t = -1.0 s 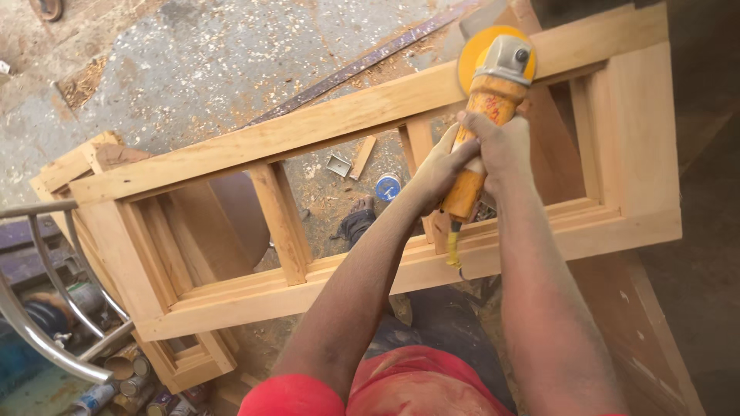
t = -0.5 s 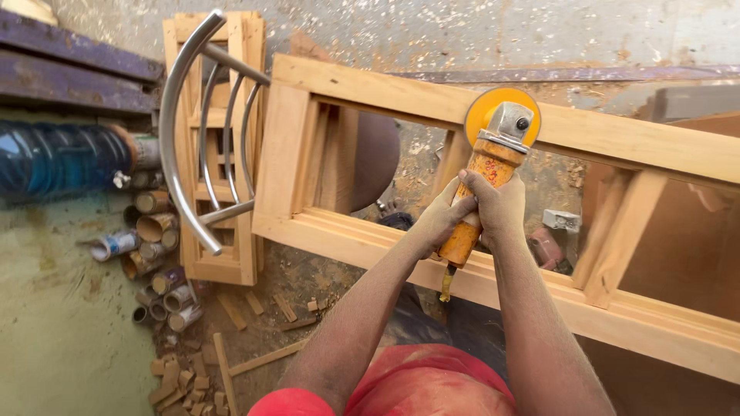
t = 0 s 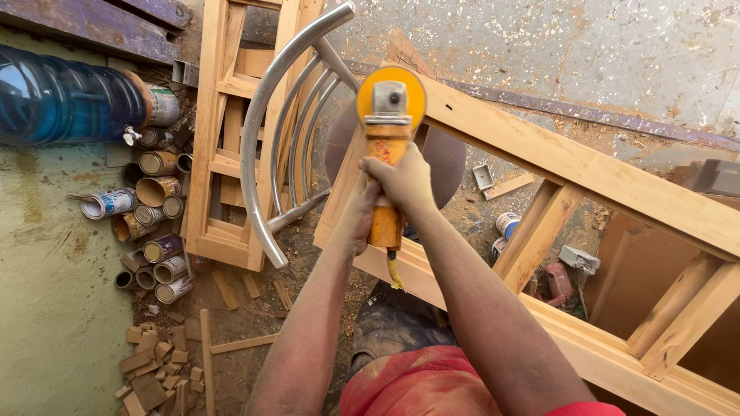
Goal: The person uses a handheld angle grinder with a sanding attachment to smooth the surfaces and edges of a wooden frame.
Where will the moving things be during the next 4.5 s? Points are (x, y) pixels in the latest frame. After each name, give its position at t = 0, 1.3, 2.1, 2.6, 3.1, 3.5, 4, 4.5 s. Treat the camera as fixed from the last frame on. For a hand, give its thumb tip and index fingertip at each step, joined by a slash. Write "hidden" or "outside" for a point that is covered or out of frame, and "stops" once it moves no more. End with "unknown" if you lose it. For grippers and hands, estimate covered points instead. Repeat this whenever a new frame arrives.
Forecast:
yellow angle grinder with sanding disc: (387, 154) outside outside (466, 168) (397, 161) (377, 270) (373, 279) (442, 151)
left hand: (380, 174)/(391, 170) outside outside/(727, 259) (457, 191)/(461, 179) (386, 188)/(398, 176) (366, 307)/(385, 275) (368, 317)/(385, 287) (450, 188)/(439, 154)
right hand: (368, 161)/(394, 153) outside outside (443, 180)/(460, 167) (375, 178)/(398, 167) (360, 289)/(384, 260) (362, 302)/(380, 270) (423, 173)/(429, 155)

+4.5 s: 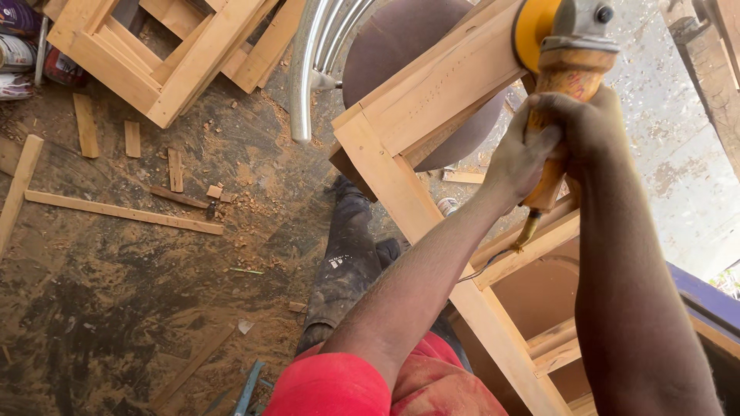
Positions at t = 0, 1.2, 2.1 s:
yellow angle grinder with sanding disc: (567, 90) (578, 248) outside
left hand: (556, 127)/(539, 95) (573, 288)/(552, 252) (601, 355)/(661, 332)
right hand: (540, 100)/(545, 87) (559, 264)/(575, 236) outside

